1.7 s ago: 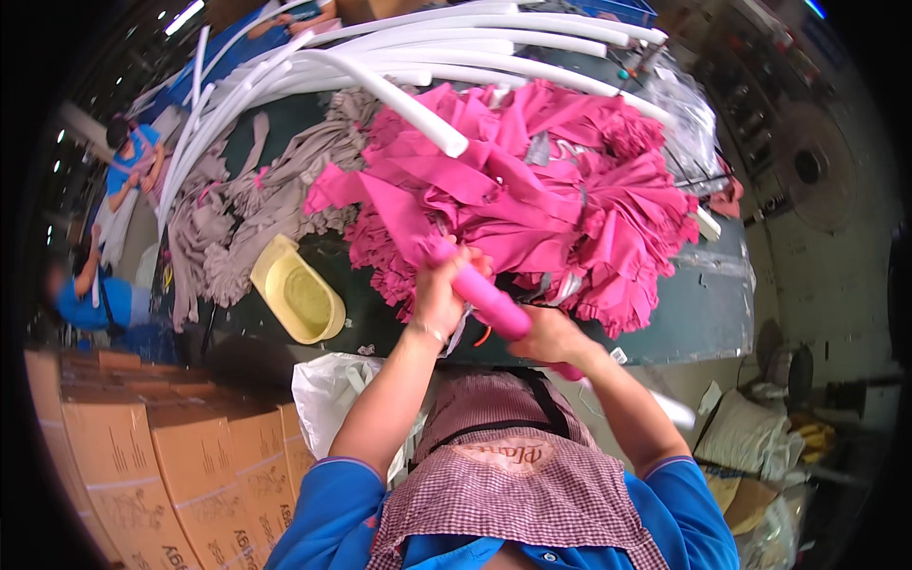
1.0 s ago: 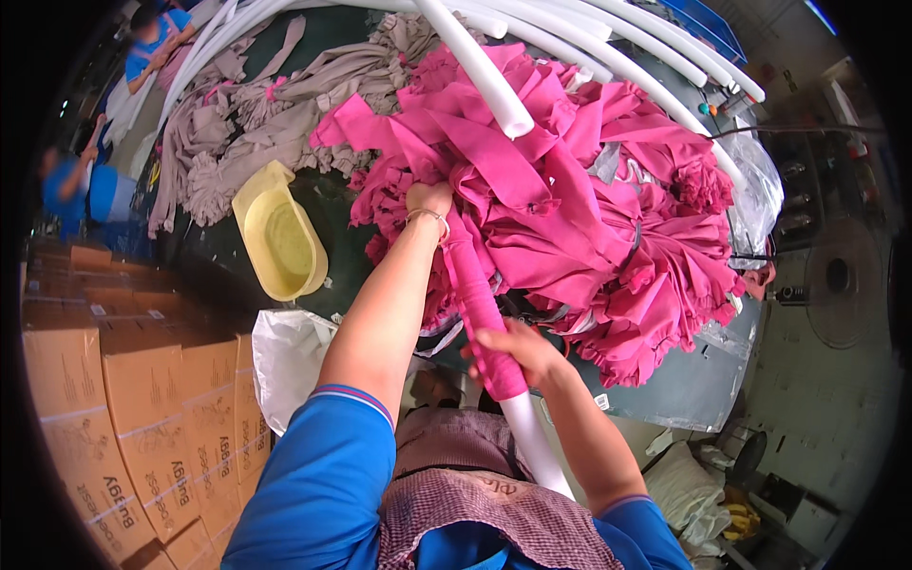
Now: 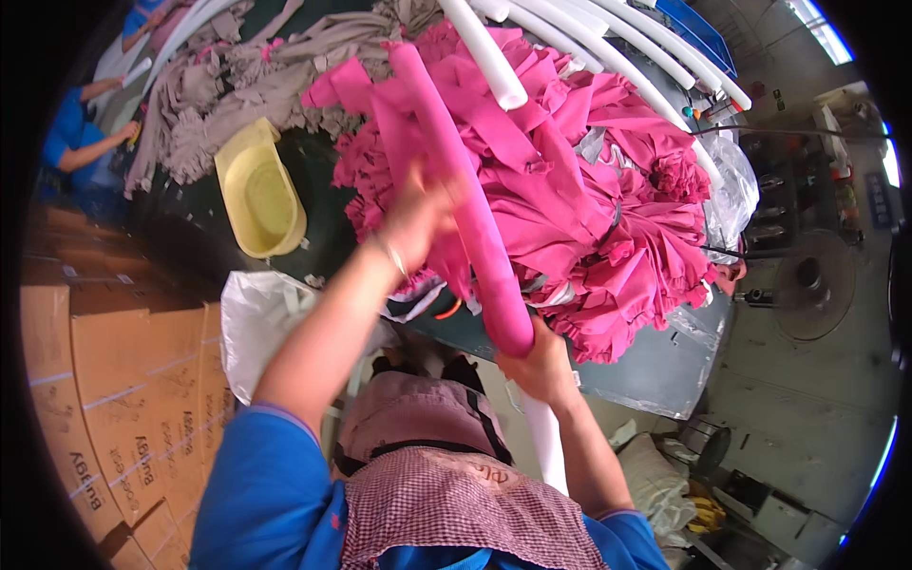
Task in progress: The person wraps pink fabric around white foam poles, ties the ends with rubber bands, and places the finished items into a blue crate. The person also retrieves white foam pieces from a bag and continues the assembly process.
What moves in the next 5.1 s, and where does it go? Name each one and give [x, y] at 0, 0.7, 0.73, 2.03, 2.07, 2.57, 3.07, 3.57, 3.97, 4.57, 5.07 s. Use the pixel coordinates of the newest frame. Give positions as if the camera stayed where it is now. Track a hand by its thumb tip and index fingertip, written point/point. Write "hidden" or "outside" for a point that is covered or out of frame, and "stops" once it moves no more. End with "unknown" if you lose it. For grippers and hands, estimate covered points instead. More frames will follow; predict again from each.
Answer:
white foam pole: [544, 435] [520, 449] [523, 454] [661, 290] [659, 292] [669, 243] [660, 235] [657, 271] [656, 253] [658, 385] [552, 322]
pink fabric sleeve: [467, 202] [462, 252] [467, 265] [384, 371] [387, 372] [402, 350] [415, 371] [396, 382] [408, 324] [367, 351] [399, 367]
red-handled scissors: [452, 306] [452, 306] [452, 306] [452, 306] [452, 306] [526, 363] [552, 379] [528, 383] [526, 355] hidden hidden
left hand: [464, 174]/[446, 159] [462, 192]/[437, 169] [463, 193]/[437, 170] [477, 346]/[491, 295] [478, 353]/[489, 302] [512, 310]/[508, 280] [519, 306]/[517, 304] [511, 336]/[508, 326] [496, 302]/[491, 295] [485, 342]/[489, 323] [509, 247]/[505, 216]
right hand: [501, 355]/[514, 331] [480, 391]/[480, 392] [487, 404]/[487, 405] [556, 360]/[562, 350] [540, 354]/[545, 345] [515, 359]/[525, 352] [530, 394]/[539, 370] [508, 382]/[526, 382] [517, 363]/[538, 361] [518, 369]/[531, 334] [434, 300]/[434, 276]

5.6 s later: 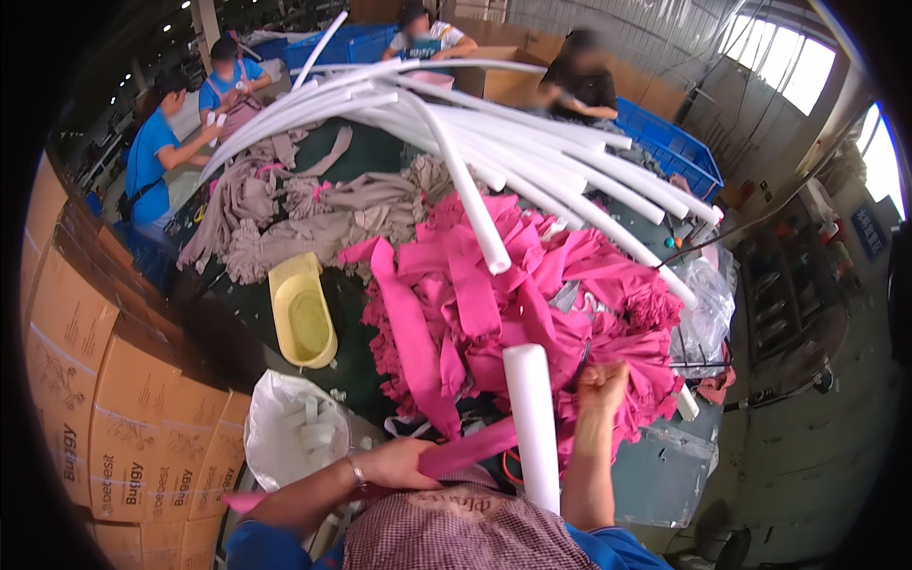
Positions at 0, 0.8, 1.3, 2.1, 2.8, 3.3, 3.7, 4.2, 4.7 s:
white foam pole: [534, 425] [506, 415] [419, 370] [511, 402] [540, 418] [538, 415] stops
pink fabric sleeve: [435, 460] [326, 465] [303, 560] hidden hidden hidden hidden hidden hidden
pink fabric sleeve: [406, 328] [406, 328] [406, 328] [406, 328] [407, 330] [403, 335] [393, 329] [387, 325] [395, 324]
left hand: [441, 482]/[445, 455] [382, 443]/[367, 412] [333, 512]/[316, 498] [308, 436]/[305, 437] [428, 401]/[431, 398] [415, 409]/[416, 408] [402, 402]/[414, 400] [396, 400]/[397, 394] [416, 404]/[412, 394]
right hand: [620, 358]/[615, 373] [422, 403]/[420, 398] [357, 392]/[353, 399] [565, 362]/[474, 359] [435, 414]/[441, 417] [440, 402]/[449, 393] [432, 413]/[433, 408] [432, 399]/[431, 402] [433, 400]/[436, 402]

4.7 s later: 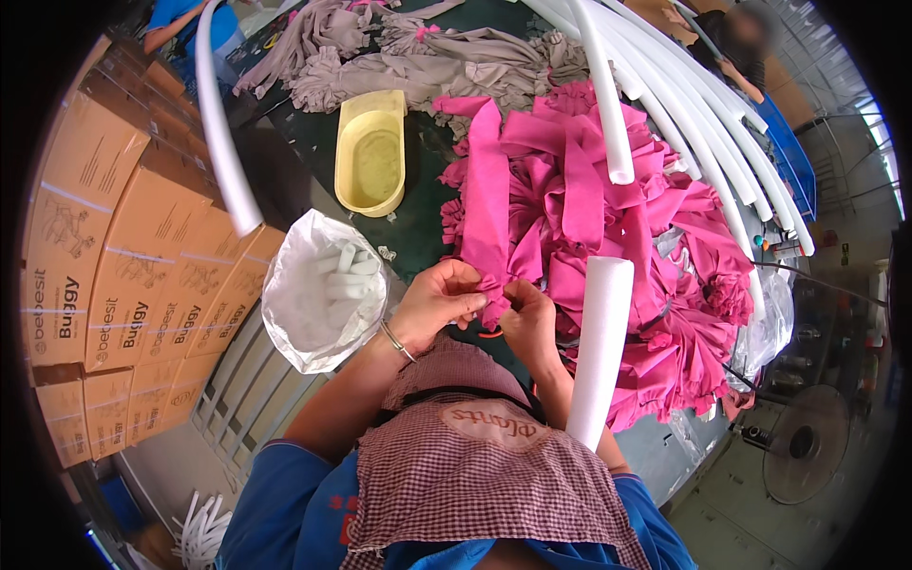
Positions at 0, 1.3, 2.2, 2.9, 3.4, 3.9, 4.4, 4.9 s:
white foam pole: [600, 351] [555, 331] [572, 326] [571, 332] [648, 381] [524, 358] [530, 346] [535, 359]
pink fabric sleeve: [486, 197] [484, 172] [464, 175] [480, 187] [460, 180] [458, 203] [464, 193] [483, 190]
left hand: [481, 297]/[480, 283] [492, 295]/[495, 287] [489, 281]/[487, 270] [500, 288]/[500, 283] [480, 247]/[476, 245] [468, 277]/[476, 271] [479, 278]/[488, 266] [505, 282]/[498, 277]
right hand: [498, 297]/[500, 300] [496, 287]/[504, 282] [504, 286]/[510, 281] [510, 280]/[517, 275] [725, 405]/[656, 308] [495, 341]/[507, 280] [513, 302]/[505, 277] [507, 314]/[518, 276]

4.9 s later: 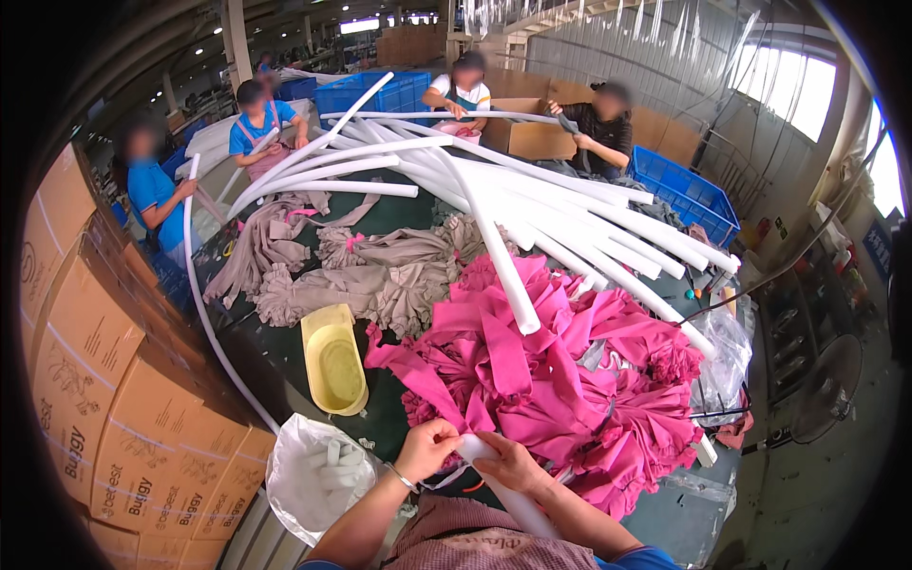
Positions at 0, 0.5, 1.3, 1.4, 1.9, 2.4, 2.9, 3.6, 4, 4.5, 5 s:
white foam pole: [513, 492] [508, 497] [505, 480] [518, 494] [527, 497] [532, 478] [520, 496] [528, 505] [530, 501] [535, 496] [525, 498]
pink fabric sleeve: [422, 379] [418, 381] [429, 382] [442, 386] [454, 377] [459, 340] [464, 381] [475, 402] [470, 402] [461, 374] [455, 388]
left hand: [463, 441]/[457, 439] [461, 406]/[466, 414] [457, 383]/[464, 393] [484, 409]/[487, 418] [486, 397]/[486, 398] [465, 314]/[473, 303] [481, 377]/[487, 377] [483, 370]/[484, 359] [468, 367]/[471, 360] [478, 373]/[484, 362] [462, 374]/[476, 377]
right hand: [476, 465]/[476, 433] [465, 457]/[471, 430] [484, 477]/[495, 468] [483, 469]/[495, 460] [481, 461]/[495, 451] [482, 405]/[489, 399] [483, 439]/[486, 442] [487, 452]/[494, 447] [483, 448]/[492, 446] [480, 428]/[495, 422] [466, 441]/[478, 434]

